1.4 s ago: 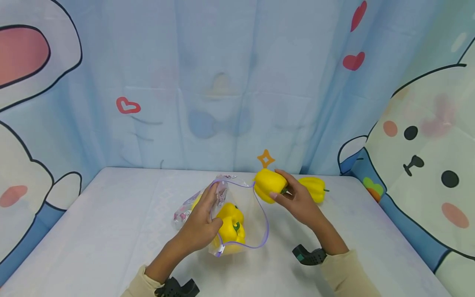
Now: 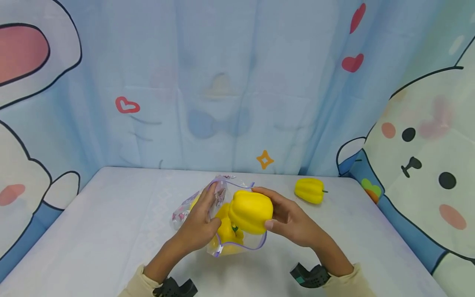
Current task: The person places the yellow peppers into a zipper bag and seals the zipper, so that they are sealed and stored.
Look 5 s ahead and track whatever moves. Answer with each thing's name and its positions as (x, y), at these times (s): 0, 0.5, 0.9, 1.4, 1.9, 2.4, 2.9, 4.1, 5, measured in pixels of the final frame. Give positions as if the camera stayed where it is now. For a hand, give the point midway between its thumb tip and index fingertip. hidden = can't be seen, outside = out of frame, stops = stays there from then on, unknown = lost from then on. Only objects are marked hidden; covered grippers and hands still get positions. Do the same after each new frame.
yellow bell pepper: (251, 211) (243, 214) (241, 210) (239, 211) (237, 211) (238, 211) (236, 210) (241, 213) (241, 213)
right hand: (270, 203) (260, 206) (257, 204) (257, 202) (260, 200) (260, 201) (253, 206) (270, 197) (283, 188)

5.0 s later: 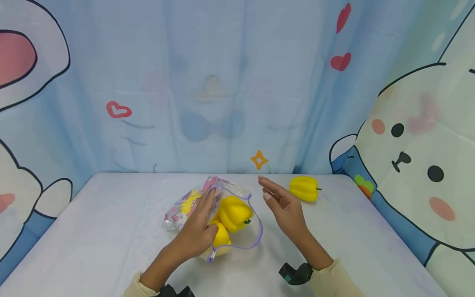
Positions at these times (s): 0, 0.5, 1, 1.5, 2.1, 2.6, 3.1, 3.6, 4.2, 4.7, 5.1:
yellow bell pepper: (304, 189) (304, 189) (304, 189) (304, 189) (303, 188) (300, 188) (292, 186) (281, 190) (278, 210) (265, 228) (255, 224)
right hand: (276, 187) (291, 178) (313, 173) (323, 177) (321, 180) (319, 181) (310, 180) (301, 184) (298, 204) (284, 221) (275, 219)

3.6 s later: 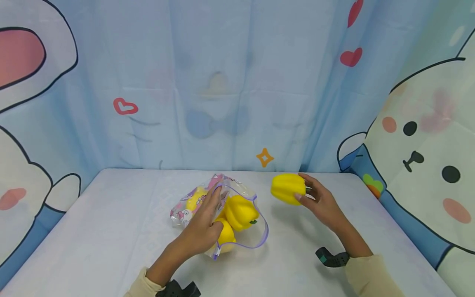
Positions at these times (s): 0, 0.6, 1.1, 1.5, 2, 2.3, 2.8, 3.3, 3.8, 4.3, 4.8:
clear zipper bag: (220, 215) (220, 214) (218, 214) (216, 214) (215, 213) (214, 212) (213, 212) (210, 210) stops
yellow bell pepper: (241, 213) (241, 213) (241, 213) (241, 213) (241, 213) (241, 213) (241, 213) (241, 213) (241, 213) (241, 213) (228, 198)
yellow bell pepper: (288, 189) (284, 210) (271, 227) (261, 223) (246, 215) (239, 221) (233, 222) (227, 223) (225, 223) stops
right hand: (308, 183) (305, 203) (290, 220) (281, 218) (268, 214) (259, 219) (248, 219) (241, 214) (267, 189) (259, 186) (264, 181)

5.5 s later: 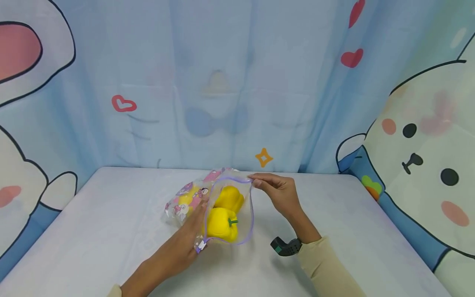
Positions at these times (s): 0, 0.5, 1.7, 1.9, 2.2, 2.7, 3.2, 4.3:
clear zipper bag: (212, 208) (218, 200) (229, 209) (229, 208) (230, 208) (231, 210) (231, 210) (224, 214)
yellow bell pepper: (229, 199) (243, 198) (249, 213) (249, 213) (251, 214) (255, 218) hidden (249, 216)
yellow bell pepper: (222, 224) (214, 199) (226, 193) (227, 194) (230, 199) (232, 206) (234, 209) (230, 209)
left hand: (223, 220) (205, 194) (203, 178) (204, 178) (207, 179) (210, 182) (213, 185) (193, 177)
right hand: (267, 179) (281, 171) (304, 166) (306, 164) (310, 152) (216, 167) (202, 173) (223, 175)

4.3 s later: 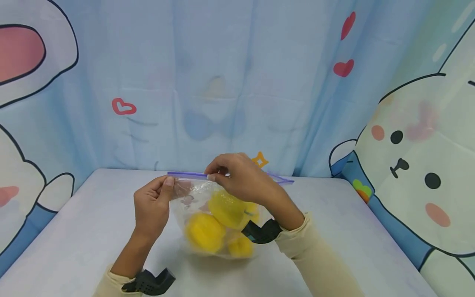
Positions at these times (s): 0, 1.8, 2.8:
yellow bell pepper: (251, 212) hidden (233, 217)
yellow bell pepper: (228, 210) hidden (226, 193)
right hand: (222, 177) (284, 166) (258, 204)

